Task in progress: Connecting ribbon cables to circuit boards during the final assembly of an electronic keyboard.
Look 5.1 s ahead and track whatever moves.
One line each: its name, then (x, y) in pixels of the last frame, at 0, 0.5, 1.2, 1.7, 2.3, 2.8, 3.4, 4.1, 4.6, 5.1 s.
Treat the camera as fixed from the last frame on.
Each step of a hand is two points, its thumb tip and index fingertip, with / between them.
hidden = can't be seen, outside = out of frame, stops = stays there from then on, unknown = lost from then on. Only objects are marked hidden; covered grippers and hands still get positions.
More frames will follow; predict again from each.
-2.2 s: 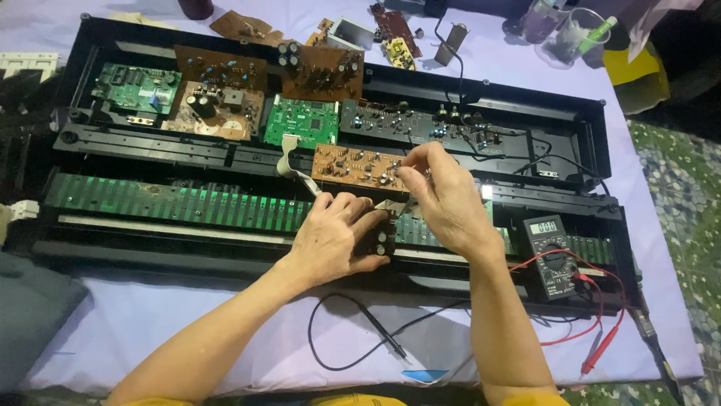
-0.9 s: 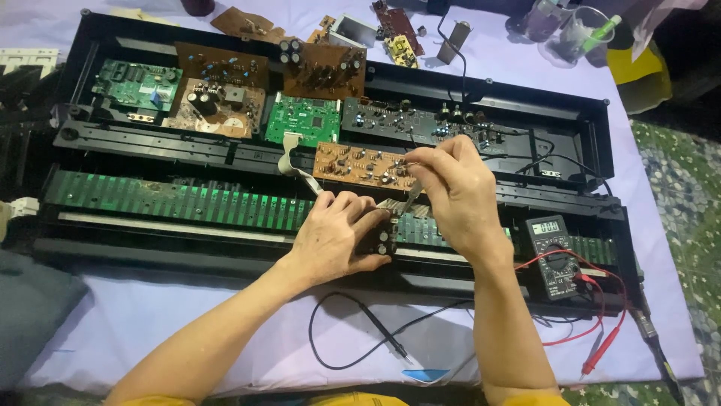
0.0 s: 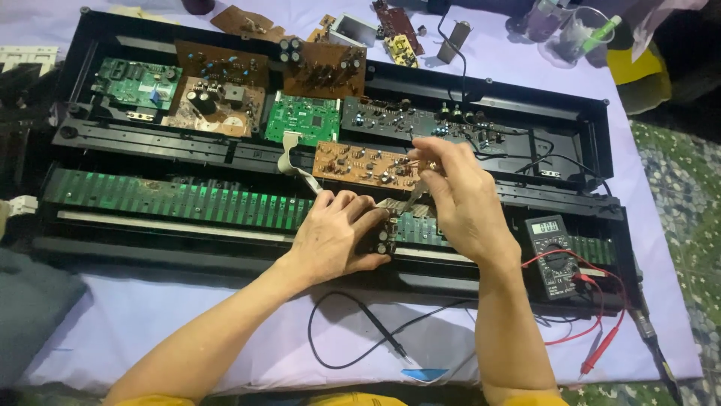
right hand: (427, 173)/(415, 143) (421, 171)/(412, 150) (421, 179)/(403, 153) (414, 164)/(421, 162) (421, 163)/(424, 146) (414, 171)/(424, 168) (411, 172)/(412, 167) (425, 167)/(418, 149) (429, 167)/(421, 152) (425, 172)/(421, 159)

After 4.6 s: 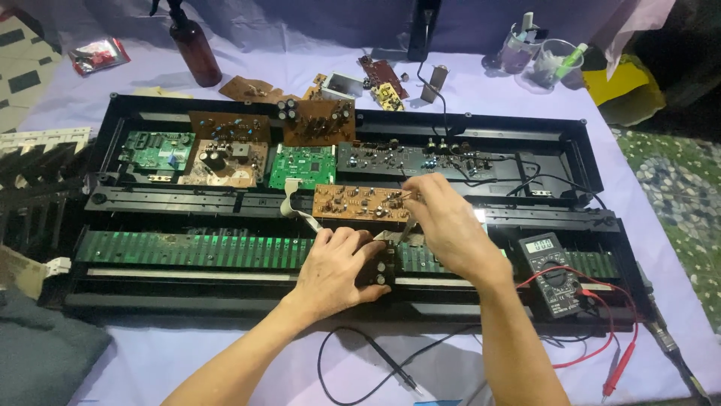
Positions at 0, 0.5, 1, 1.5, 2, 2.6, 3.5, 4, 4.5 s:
thin metal tweezers: (408, 222) (408, 223) (404, 226) (406, 226) (405, 232) (402, 233) (404, 234) (424, 238) (413, 236)
right hand: (411, 201)/(402, 188) (408, 205)/(404, 194) (394, 205)/(395, 194) (405, 207)/(393, 200) (412, 219)/(385, 204) (400, 221)/(388, 213) (398, 217)/(400, 220) (445, 191)/(430, 196) (442, 169)/(432, 211)

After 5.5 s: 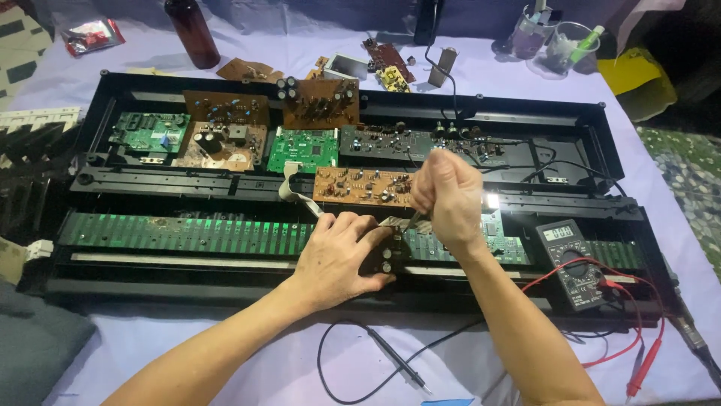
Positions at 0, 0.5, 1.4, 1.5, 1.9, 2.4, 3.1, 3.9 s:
right hand: (442, 151)/(430, 191) (420, 162)/(411, 191) (440, 150)/(413, 185) (428, 157)/(409, 202) (395, 170)/(408, 178) (414, 190)/(401, 179) (406, 192)/(388, 169) (417, 178)/(421, 174)

